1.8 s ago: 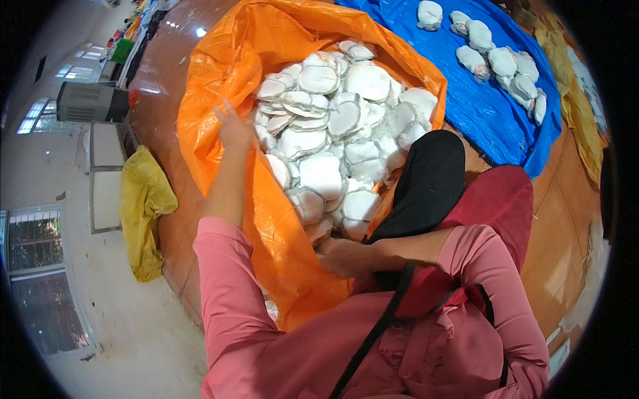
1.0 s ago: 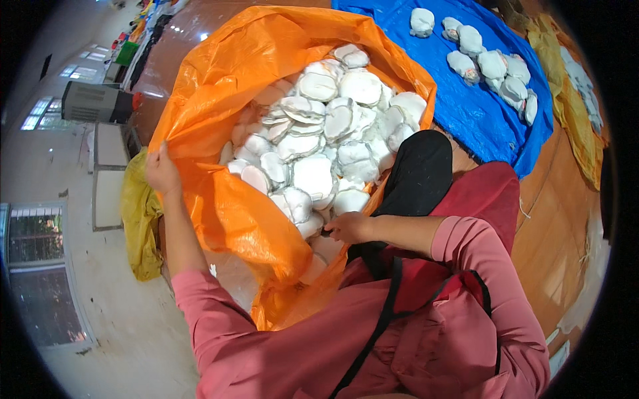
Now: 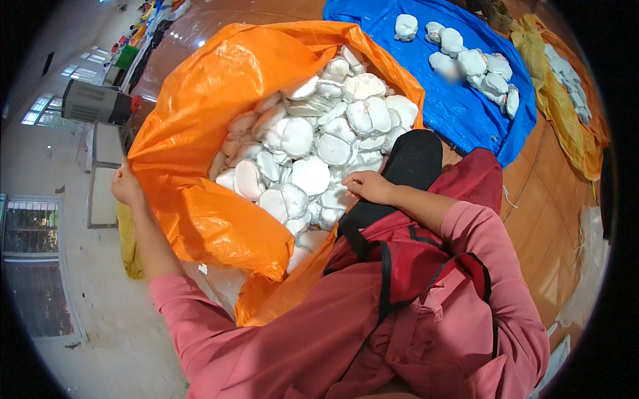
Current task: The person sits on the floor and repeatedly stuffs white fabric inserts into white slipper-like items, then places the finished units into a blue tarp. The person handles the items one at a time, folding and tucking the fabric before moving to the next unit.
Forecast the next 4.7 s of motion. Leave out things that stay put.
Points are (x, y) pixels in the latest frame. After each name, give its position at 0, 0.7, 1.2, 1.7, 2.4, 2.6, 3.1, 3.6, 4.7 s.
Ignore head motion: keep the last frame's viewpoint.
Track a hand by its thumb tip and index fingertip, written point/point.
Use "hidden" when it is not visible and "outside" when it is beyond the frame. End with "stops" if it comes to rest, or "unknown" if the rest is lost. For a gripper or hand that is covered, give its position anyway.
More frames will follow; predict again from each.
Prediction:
large orange woven sack of white fabric pieces: (265, 160) (288, 139) stops
white padded slipper-like fabric piece: hidden (366, 173) (366, 173) (366, 173) (369, 170) (365, 165) (352, 137) (355, 144) (392, 147)
left hand: (124, 160)/(129, 173) (341, 149)/(344, 122) (357, 127)/(366, 113) (339, 170)/(345, 150) (361, 183)/(357, 165) (353, 165)/(349, 160) (329, 152)/(327, 141) (324, 159)/(302, 138) (386, 145)/(381, 142)
right hand: (348, 187)/(344, 187) (471, 173)/(465, 165) (474, 187)/(469, 181) (467, 178)/(462, 173) (473, 180)/(468, 174) (472, 179)/(467, 173) (400, 136)/(401, 122) (387, 126)/(373, 131) (428, 139)/(426, 137)

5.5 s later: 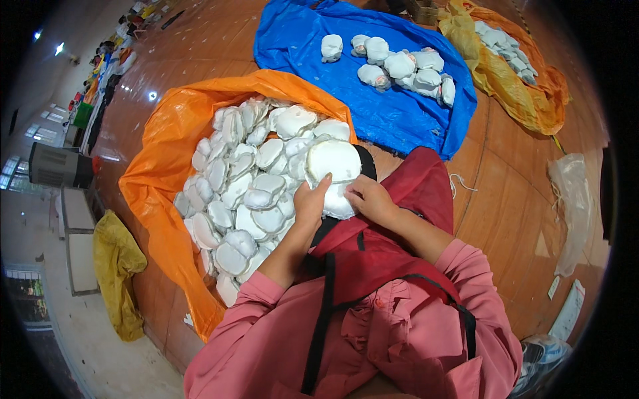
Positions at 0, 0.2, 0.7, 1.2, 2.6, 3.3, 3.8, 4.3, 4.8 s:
white padded slipper-like fabric piece: (333, 177) (340, 177) (338, 172) (337, 174) (339, 178) (347, 182) (376, 184) (371, 196) (375, 194)
left hand: (327, 175)/(324, 178) (333, 176)/(330, 177) (334, 174)/(328, 172) (331, 175)/(325, 175) (331, 178)/(328, 177) (338, 186)/(326, 183) (362, 190)/(357, 175) (368, 196)/(361, 182) (368, 200)/(361, 185)
right hand: (348, 196)/(348, 194) (350, 207)/(349, 207) (354, 190)/(360, 184) (346, 211)/(344, 202) (355, 204)/(355, 199) (350, 210)/(347, 215) (391, 168)/(404, 145) (380, 162)/(376, 156) (392, 168)/(393, 163)

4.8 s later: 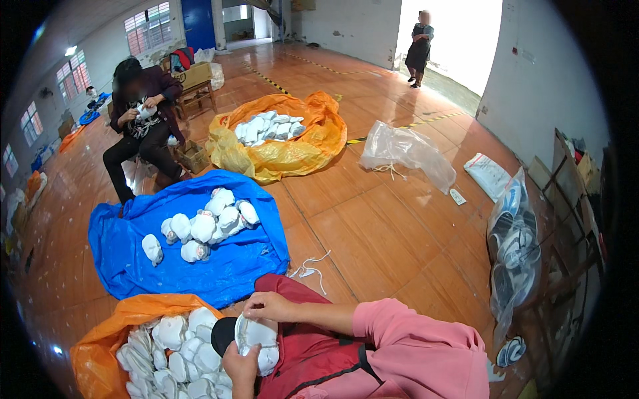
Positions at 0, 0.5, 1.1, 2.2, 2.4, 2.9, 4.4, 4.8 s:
white padded slipper-like fabric piece: (257, 341) (258, 339) (217, 334) (217, 335) (219, 334) (211, 338) (239, 348) (245, 344)
left hand: (258, 348)/(245, 344) (259, 349)/(245, 344) (213, 344)/(209, 340) (223, 348)/(214, 347) (233, 347)/(218, 352) (207, 356)/(208, 346) (231, 365)/(222, 349) (242, 357)/(230, 345)
right hand: (249, 317)/(247, 312) (250, 306)/(250, 307) (246, 309)/(244, 312) (253, 358)/(242, 349) (248, 359)/(239, 352) (253, 323)/(245, 321) (255, 355)/(243, 350) (253, 340)/(247, 335)

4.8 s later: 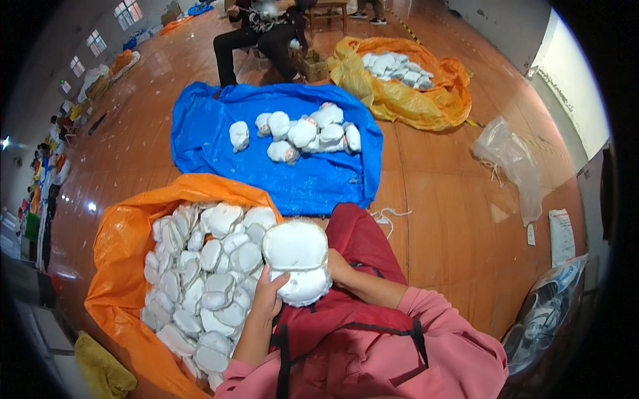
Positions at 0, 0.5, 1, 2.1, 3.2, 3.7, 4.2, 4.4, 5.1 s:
white padded slipper-like fabric piece: (297, 261) (291, 263) (282, 254) (290, 270) (269, 265) (274, 264) (276, 269) (277, 270) (281, 278)
left hand: (288, 274)/(281, 256) (248, 260)/(278, 260) (295, 279)/(301, 268) (280, 283)/(276, 282) (265, 276)/(264, 247) (271, 276)/(262, 252) (274, 282)/(263, 266) (277, 285)/(271, 268) (274, 269)/(280, 271)
right hand: (306, 261)/(302, 254) (305, 268)/(294, 250) (288, 256)/(282, 244) (293, 269)/(282, 241) (280, 272)/(268, 240) (291, 273)/(280, 242) (292, 275)/(281, 246) (295, 275)/(285, 246) (293, 281)/(283, 257)

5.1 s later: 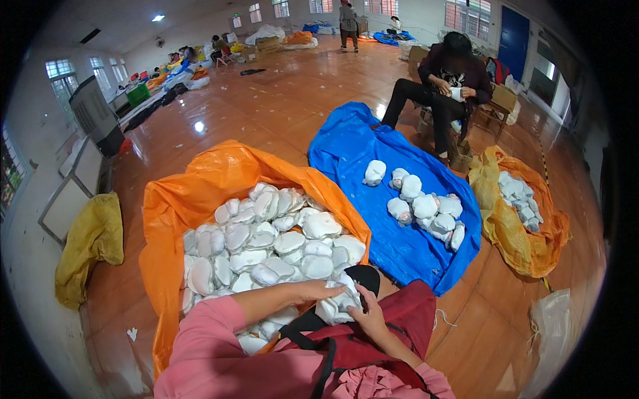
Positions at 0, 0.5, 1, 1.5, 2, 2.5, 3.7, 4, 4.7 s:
white padded slipper-like fabric piece: (340, 300) (341, 301) (342, 313) (340, 327) stops
left hand: (344, 290)/(341, 295) (334, 313)/(337, 303) (339, 312)/(347, 307) (338, 325)/(347, 311) (336, 320)/(340, 315) (333, 325)/(340, 320) (332, 326)/(341, 318) (329, 333)/(340, 324) (326, 317)/(334, 320)
right hand: (348, 309)/(356, 287) (350, 310)/(357, 288) (379, 288)/(376, 279) (355, 299)/(346, 295) (350, 304)/(348, 308) (349, 311)/(341, 314) (348, 318)/(345, 318) (348, 323)/(347, 325) (346, 314)/(341, 324)

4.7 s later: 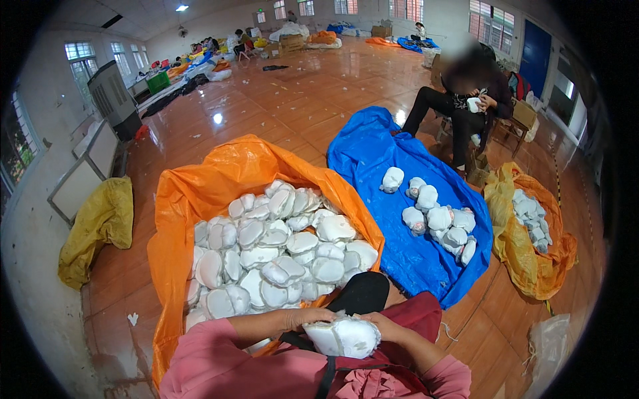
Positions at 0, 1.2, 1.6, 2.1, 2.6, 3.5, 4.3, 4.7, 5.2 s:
white padded slipper-like fabric piece: (344, 336) (334, 336) (331, 340) (331, 339) (326, 340) (322, 336) (329, 345) stops
left hand: (334, 321)/(341, 325) (321, 307)/(336, 323) (326, 312)/(339, 329) (326, 320)/(338, 329) (335, 326)/(343, 326) (321, 338)/(329, 325) (313, 355)/(334, 336) (310, 357)/(331, 333) (317, 355)/(326, 329)
right hand: (354, 320)/(347, 329) (356, 324)/(341, 324) (360, 327)/(338, 330) (354, 335)/(339, 330) (337, 344)/(336, 330) (332, 336)/(336, 327) (343, 358)/(337, 338) (340, 360)/(332, 336) (337, 359)/(331, 330)

